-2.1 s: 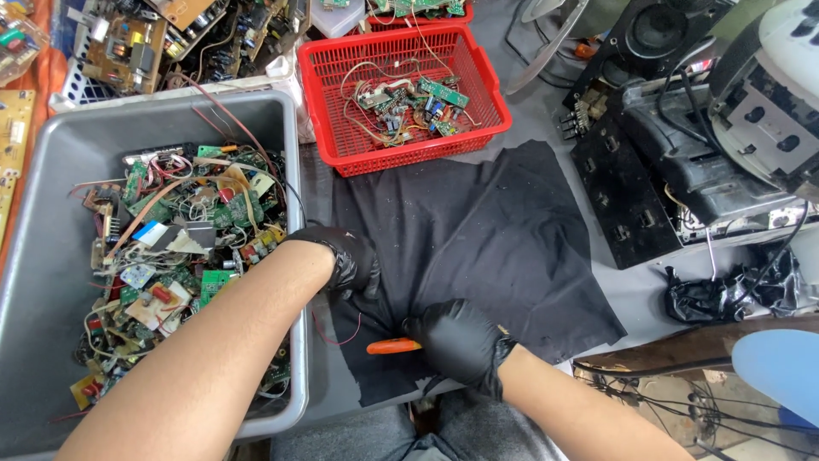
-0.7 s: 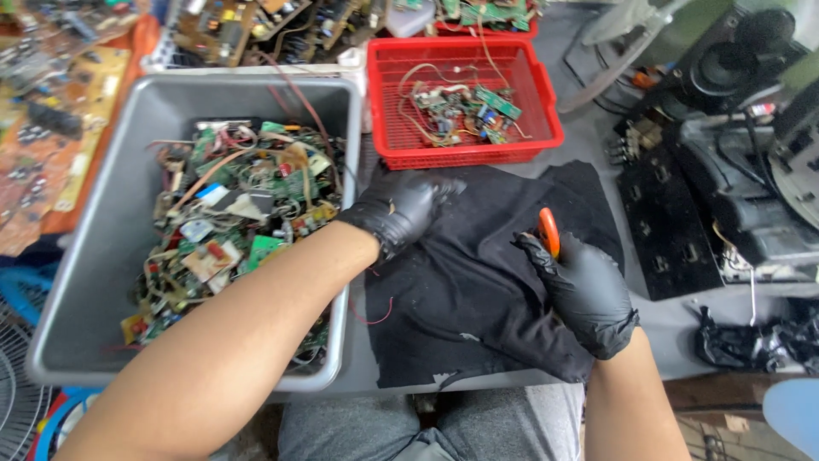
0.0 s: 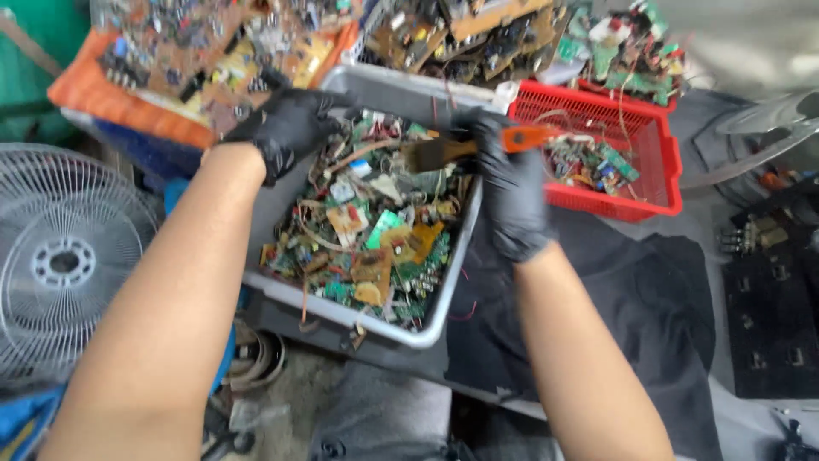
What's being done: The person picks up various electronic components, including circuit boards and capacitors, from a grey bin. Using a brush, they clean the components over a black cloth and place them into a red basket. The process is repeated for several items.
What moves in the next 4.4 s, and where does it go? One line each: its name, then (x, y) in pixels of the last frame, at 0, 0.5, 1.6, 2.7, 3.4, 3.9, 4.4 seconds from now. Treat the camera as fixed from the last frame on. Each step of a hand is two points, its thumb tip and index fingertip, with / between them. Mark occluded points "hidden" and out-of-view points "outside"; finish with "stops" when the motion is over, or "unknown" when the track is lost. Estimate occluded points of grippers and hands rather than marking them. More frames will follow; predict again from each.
paintbrush with orange handle: (476, 145) (411, 114) (404, 140) (400, 140) (404, 141) (403, 148) (508, 132)
round circuit board with blue capacitors: hidden hidden hidden hidden (313, 92) (369, 120) (501, 94)
left hand: (330, 123)/(345, 105) (328, 132)/(332, 125) (335, 99)/(346, 95) (330, 160)/(320, 161) (301, 91)/(303, 120) (349, 116)/(351, 124) (478, 107)/(481, 95)
right hand: (478, 123)/(471, 110) (414, 89)/(407, 91) (406, 102)/(396, 114) (378, 101)/(391, 125) (396, 99)/(400, 122) (392, 111)/(397, 124) (524, 87)/(517, 93)

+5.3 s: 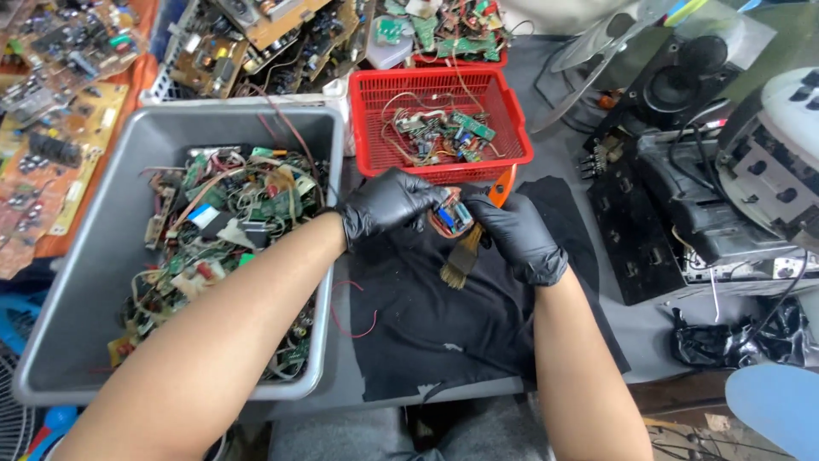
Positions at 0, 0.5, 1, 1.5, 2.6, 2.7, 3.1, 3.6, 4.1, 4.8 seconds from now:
paintbrush with orange handle: (480, 224) (516, 217) (492, 213) (488, 216) (510, 211) (511, 212) (528, 211) (519, 217) (480, 233) (499, 225)
round circuit board with blue capacitors: (450, 214) (428, 215) (417, 220) (412, 219) (431, 206) (432, 208) (434, 216) (446, 218) (449, 227) (443, 217)
left hand: (440, 194)/(438, 208) (425, 196)/(419, 209) (422, 200)/(404, 215) (416, 195)/(402, 208) (420, 190)/(416, 205) (420, 191)/(416, 205) (423, 197)/(422, 211) (436, 201)/(431, 217) (442, 207)/(438, 220) (431, 198)/(430, 211)
right hand: (468, 197)/(470, 212) (503, 195)/(506, 197) (487, 203)/(495, 195) (490, 202)/(494, 198) (515, 196)/(521, 201) (527, 195)/(529, 198) (542, 190)/(539, 203) (505, 205)/(505, 199) (457, 217)/(459, 213) (488, 205)/(491, 209)

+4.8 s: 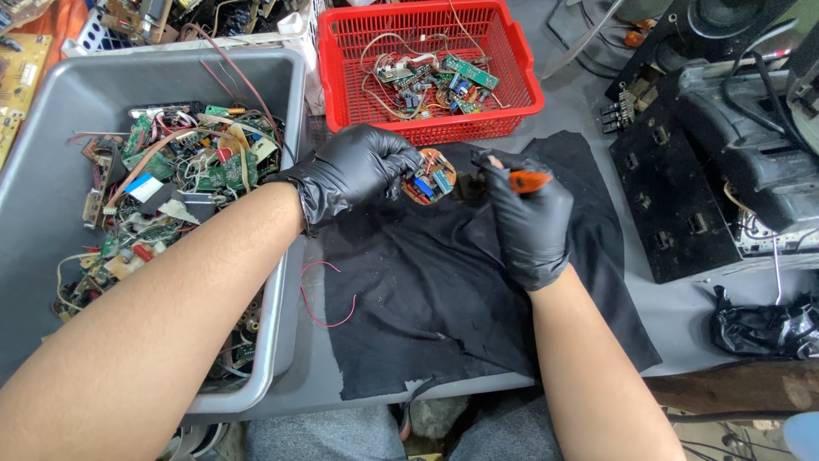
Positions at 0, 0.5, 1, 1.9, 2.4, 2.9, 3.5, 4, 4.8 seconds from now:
paintbrush with orange handle: (499, 184) (499, 178) (489, 181) (456, 193) (452, 192) (453, 195) (454, 198) (465, 192) (483, 186)
round circuit board with blue capacitors: (429, 177) (424, 171) (441, 185) (445, 207) (445, 220) (440, 191) (433, 170) (420, 140) (403, 132)
left hand: (412, 154)/(412, 169) (402, 148)/(407, 164) (422, 161)/(425, 178) (435, 184)/(441, 193) (429, 191)/(438, 205) (420, 166)/(428, 181) (420, 150)/(418, 174) (392, 110)/(398, 129) (383, 117)/(385, 137)
right hand: (485, 159)/(488, 164) (528, 142)/(512, 159) (511, 141)/(496, 164) (427, 207)/(430, 182) (445, 165)/(431, 182) (439, 162)/(429, 175) (448, 173)/(444, 186) (452, 171)/(449, 189) (487, 182)/(492, 175)

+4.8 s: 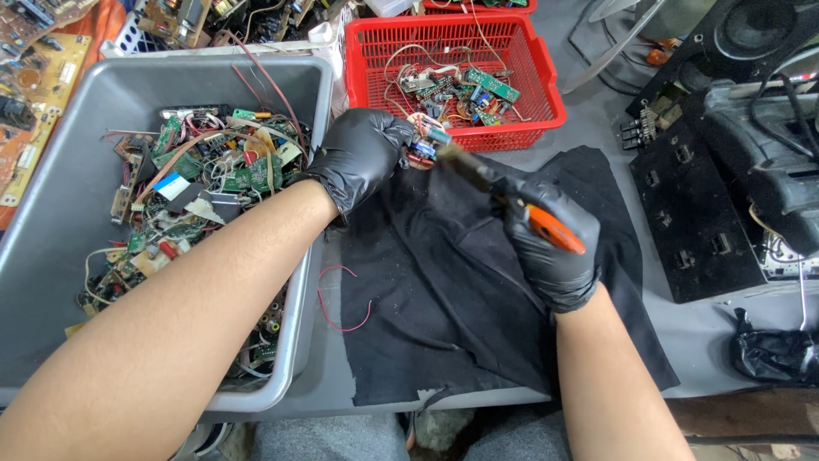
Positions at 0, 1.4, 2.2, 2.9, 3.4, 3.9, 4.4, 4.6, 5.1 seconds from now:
paintbrush with orange handle: (505, 197) (551, 179) (521, 193) (523, 189) (534, 186) (522, 189) (527, 194) (511, 201) (529, 195)
round circuit board with blue capacitors: (426, 141) (435, 153) (433, 182) (439, 198) (438, 197) (433, 188) (433, 189) (427, 205) (431, 180)
left hand: (407, 126)/(408, 145) (414, 134)/(417, 151) (430, 159)/(424, 175) (422, 173)/(422, 192) (425, 166)/(427, 181) (419, 162)/(421, 178) (424, 162)/(424, 178) (416, 174)/(422, 189) (416, 154)/(419, 167)
right hand: (509, 193)/(514, 187) (561, 161)/(551, 163) (529, 182)/(535, 175) (527, 173)/(531, 172) (536, 162)/(545, 159) (524, 181)/(531, 175) (530, 176)/(533, 175) (510, 186)/(511, 186) (532, 178)/(536, 174)

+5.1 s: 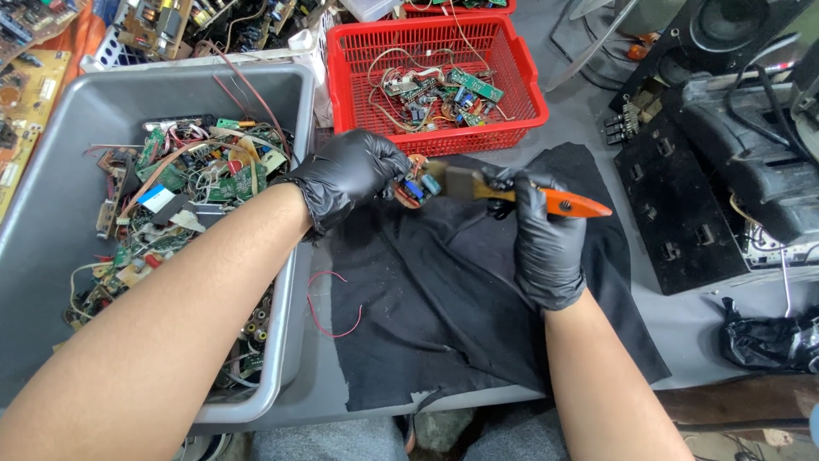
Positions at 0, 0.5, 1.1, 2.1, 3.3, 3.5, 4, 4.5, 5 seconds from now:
paintbrush with orange handle: (512, 195) (518, 184) (513, 188) (523, 190) (542, 181) (489, 201) (477, 211) (472, 230) (461, 252)
round circuit board with blue capacitors: (416, 183) (417, 179) (414, 177) (420, 190) (427, 166) (439, 149) (457, 178) (443, 219) (435, 250)
left hand: (400, 158)/(403, 170) (397, 155)/(403, 168) (393, 153)/(399, 165) (404, 164)/(411, 175) (400, 142)/(407, 153) (409, 125)/(411, 141) (430, 164)/(429, 181) (428, 178)/(431, 191) (425, 227)/(435, 230)
right hand: (514, 178)/(518, 174) (523, 160)/(522, 176) (523, 158)/(517, 175) (521, 168)/(523, 172) (557, 148)/(549, 164) (496, 164)/(491, 183) (484, 186)/(480, 203) (467, 205)/(467, 218) (457, 230)/(456, 237)

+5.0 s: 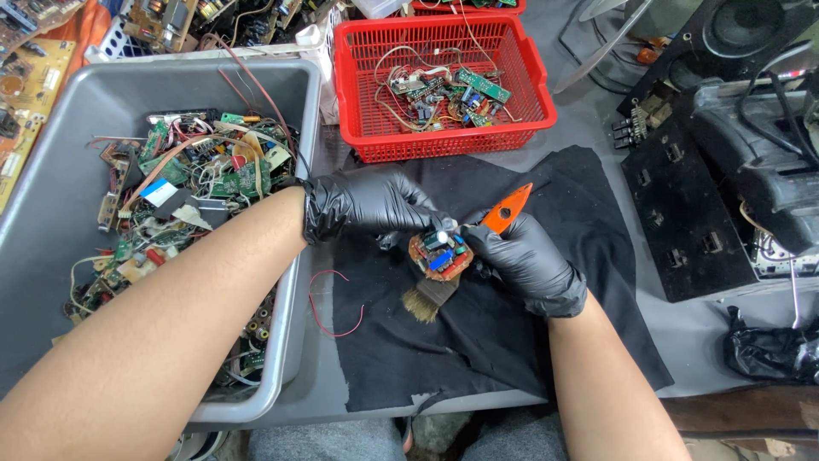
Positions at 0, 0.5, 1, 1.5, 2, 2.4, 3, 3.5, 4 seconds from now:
paintbrush with orange handle: (467, 254) (465, 263) (497, 209) (467, 229) (476, 220) (478, 214) (520, 202) (521, 187) (537, 189)
round circuit board with blue capacitors: (440, 251) (439, 267) (437, 208) (420, 169) (418, 167) (415, 165) (418, 168) (415, 171) (423, 172)
left hand: (432, 227)/(441, 231) (431, 240)/(442, 239) (435, 184)/(437, 181) (417, 145)/(407, 159) (410, 145)/(402, 163) (410, 147)/(402, 161) (411, 142)/(402, 160) (418, 143)/(409, 156) (420, 141)/(415, 154)
right hand: (463, 232)/(462, 238) (453, 236)/(453, 248) (499, 181)/(493, 201) (456, 238)/(461, 212) (474, 213)/(473, 205) (476, 213)/(477, 210) (521, 189)/(513, 189) (531, 169)/(525, 174) (546, 167)/(541, 166)

